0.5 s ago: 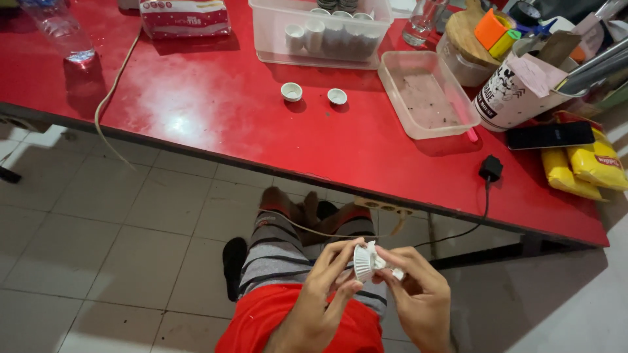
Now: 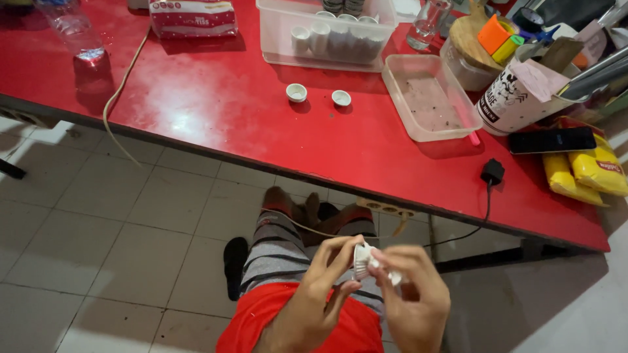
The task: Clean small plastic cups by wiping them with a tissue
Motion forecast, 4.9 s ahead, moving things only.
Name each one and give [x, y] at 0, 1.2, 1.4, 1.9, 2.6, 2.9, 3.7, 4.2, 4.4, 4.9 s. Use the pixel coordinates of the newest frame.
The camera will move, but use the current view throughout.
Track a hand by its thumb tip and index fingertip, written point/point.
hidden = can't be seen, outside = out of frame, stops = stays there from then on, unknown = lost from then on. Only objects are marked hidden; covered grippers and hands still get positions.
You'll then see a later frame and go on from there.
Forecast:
small white fluted plastic cup: [361, 261] [355, 270] [351, 249] [358, 259] [360, 255] [359, 259] [359, 261] [364, 262] [353, 258] [359, 257]
crumpled white tissue: [383, 267] [378, 255] [370, 282] [378, 258] [383, 284] [382, 270] [386, 257] [390, 263] [384, 265] [379, 263]
left hand: [357, 279]/[358, 234] [352, 281]/[354, 239] [347, 265]/[349, 227] [355, 277]/[359, 236] [357, 270]/[360, 230] [357, 278]/[359, 234] [356, 278]/[358, 237] [362, 280]/[364, 238] [350, 273]/[350, 232] [359, 279]/[359, 237]
right hand: [370, 267]/[370, 253] [372, 254]/[365, 250] [362, 276]/[360, 271] [369, 257]/[365, 246] [372, 279]/[374, 268] [368, 266]/[369, 252] [376, 255]/[373, 244] [379, 261]/[379, 251] [372, 262]/[369, 257] [362, 257]/[363, 245]

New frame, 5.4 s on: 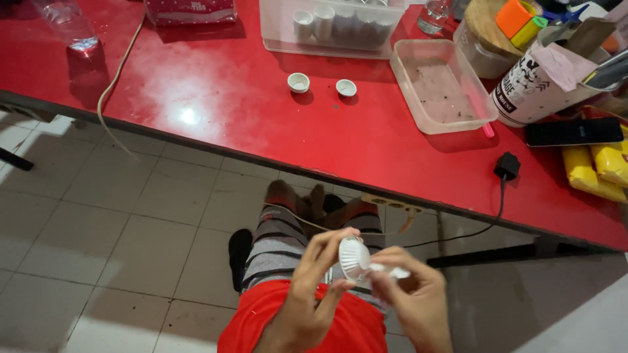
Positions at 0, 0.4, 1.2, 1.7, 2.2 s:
small white fluted plastic cup: [353, 259] [367, 272] [346, 252] [355, 262] [360, 256]
crumpled white tissue: [387, 271] [388, 254] [374, 293] [383, 287] [381, 292]
left hand: [351, 275]/[354, 231] [364, 288]/[364, 242] [347, 270]/[345, 227] [346, 278]/[351, 236] [358, 270]/[359, 233]
right hand: [370, 271]/[368, 267] [384, 253]/[378, 249] [369, 287]/[367, 279] [367, 288]/[369, 286] [373, 287]/[373, 284]

